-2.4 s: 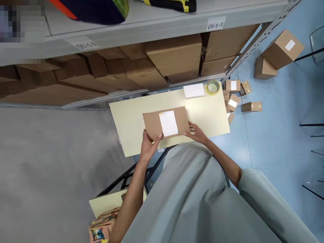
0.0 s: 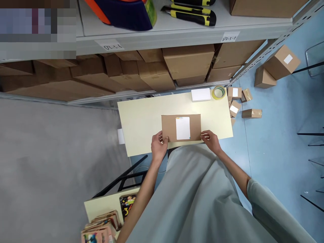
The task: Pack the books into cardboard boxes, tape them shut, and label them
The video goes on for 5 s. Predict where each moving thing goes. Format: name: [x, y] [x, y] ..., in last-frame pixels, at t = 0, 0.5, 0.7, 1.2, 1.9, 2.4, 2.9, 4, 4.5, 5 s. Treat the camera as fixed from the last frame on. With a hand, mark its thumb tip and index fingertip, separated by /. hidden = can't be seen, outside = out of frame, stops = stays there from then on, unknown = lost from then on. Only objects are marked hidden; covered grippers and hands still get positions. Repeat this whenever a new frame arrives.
white shipping label: hidden hidden hidden hidden hidden hidden [198, 93] [182, 94] stops
left hand: [166, 137]/[163, 131] [172, 117]/[165, 108] [184, 107]/[182, 100] [183, 108]/[184, 109] [187, 108]/[189, 105] [202, 98]/[205, 99] [201, 98]/[203, 100] [180, 97]/[179, 96] [177, 99]/[175, 101] [174, 96]/[171, 98]
right hand: [201, 135]/[201, 135] [197, 113]/[199, 106] [192, 104]/[193, 99] [191, 105]/[190, 103] [198, 103]/[196, 101] [210, 99]/[208, 97] [209, 101]/[207, 99] [194, 100]/[193, 99] stops

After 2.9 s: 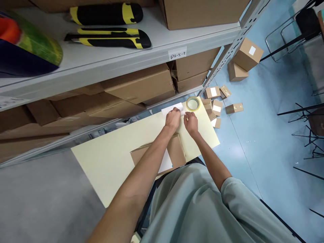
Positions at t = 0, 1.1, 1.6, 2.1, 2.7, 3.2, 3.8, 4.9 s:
white shipping label: [172, 110] [152, 118] [152, 118] [153, 117] [134, 149] [140, 169] [149, 175] [161, 179]
left hand: [177, 115]/[180, 115] [151, 122]/[149, 121] [148, 125]/[147, 127] [144, 122]/[141, 125] [125, 163]/[126, 163] [138, 186]/[143, 180] [144, 190]/[149, 181] [150, 212]/[152, 203]
right hand: [186, 116]/[184, 113] [170, 119]/[169, 118] [171, 120]/[170, 117] [170, 119]/[169, 117] [169, 120]/[169, 118] [185, 154]/[184, 148] [179, 161]/[176, 152] [180, 178]/[184, 166]

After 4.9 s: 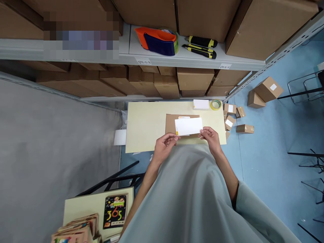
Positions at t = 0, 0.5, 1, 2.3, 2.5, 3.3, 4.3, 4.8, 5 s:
white shipping label: [189, 126] [189, 127] [187, 139] [188, 141] [189, 139] [188, 130] [160, 139] [141, 143] [137, 143]
white label backing paper: hidden hidden hidden [184, 139] [184, 138] [163, 133] [69, 125] [54, 113] hidden
left hand: [179, 137]/[178, 139] [177, 139]/[176, 141] [182, 141]/[182, 144] [181, 144]/[182, 146] [177, 142]/[177, 144] [149, 139]/[149, 139] [61, 134]/[58, 133] [46, 114]/[42, 112] unknown
right hand: [200, 130]/[202, 130] [203, 130]/[203, 130] [194, 138]/[193, 139] [195, 139]/[195, 142] [198, 137]/[198, 140] [202, 132]/[202, 135] [166, 140]/[170, 142] [145, 144]/[151, 148] [142, 146]/[147, 149]

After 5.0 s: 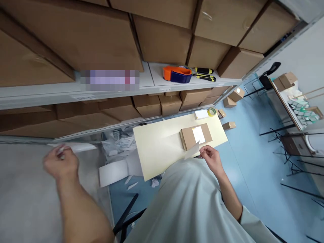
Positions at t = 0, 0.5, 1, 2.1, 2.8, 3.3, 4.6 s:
white shipping label: [192, 151] [194, 144] [197, 141] [209, 134] [201, 144] [202, 138] [200, 135]
right hand: [200, 150]/[200, 153] [199, 145]/[200, 147] [204, 140]/[203, 142] [215, 132]/[214, 135] [210, 149]/[210, 153] [214, 140]/[213, 142] [205, 134]/[205, 136]

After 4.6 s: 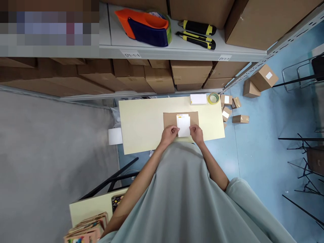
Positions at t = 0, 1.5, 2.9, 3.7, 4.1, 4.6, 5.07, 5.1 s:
left hand: [179, 128]/[178, 131] [177, 126]/[178, 129] [179, 129]/[177, 131] [178, 133]/[179, 128] [181, 132]/[180, 122] [182, 128]/[177, 117] [184, 130]/[180, 116] [184, 130]/[180, 115]
right hand: [190, 126]/[191, 129] [190, 124]/[188, 127] [184, 129]/[189, 127] [187, 131]/[190, 127] [184, 132]/[188, 121] [185, 125]/[189, 115] stops

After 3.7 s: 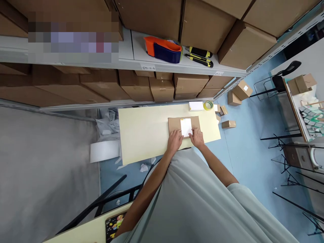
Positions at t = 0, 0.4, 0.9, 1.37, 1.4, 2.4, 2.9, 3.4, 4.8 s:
left hand: [182, 135]/[182, 130] [185, 134]/[183, 125] [185, 130]/[180, 121] [187, 132]/[182, 120] [187, 132]/[182, 119] [184, 136]/[184, 128] stops
right hand: [190, 133]/[191, 130] [187, 134]/[190, 125] [188, 128]/[190, 119] [188, 130]/[189, 119] [187, 130]/[189, 119] [189, 131]/[189, 121] [188, 128]/[190, 119] [189, 126]/[190, 119] [187, 133]/[186, 126]

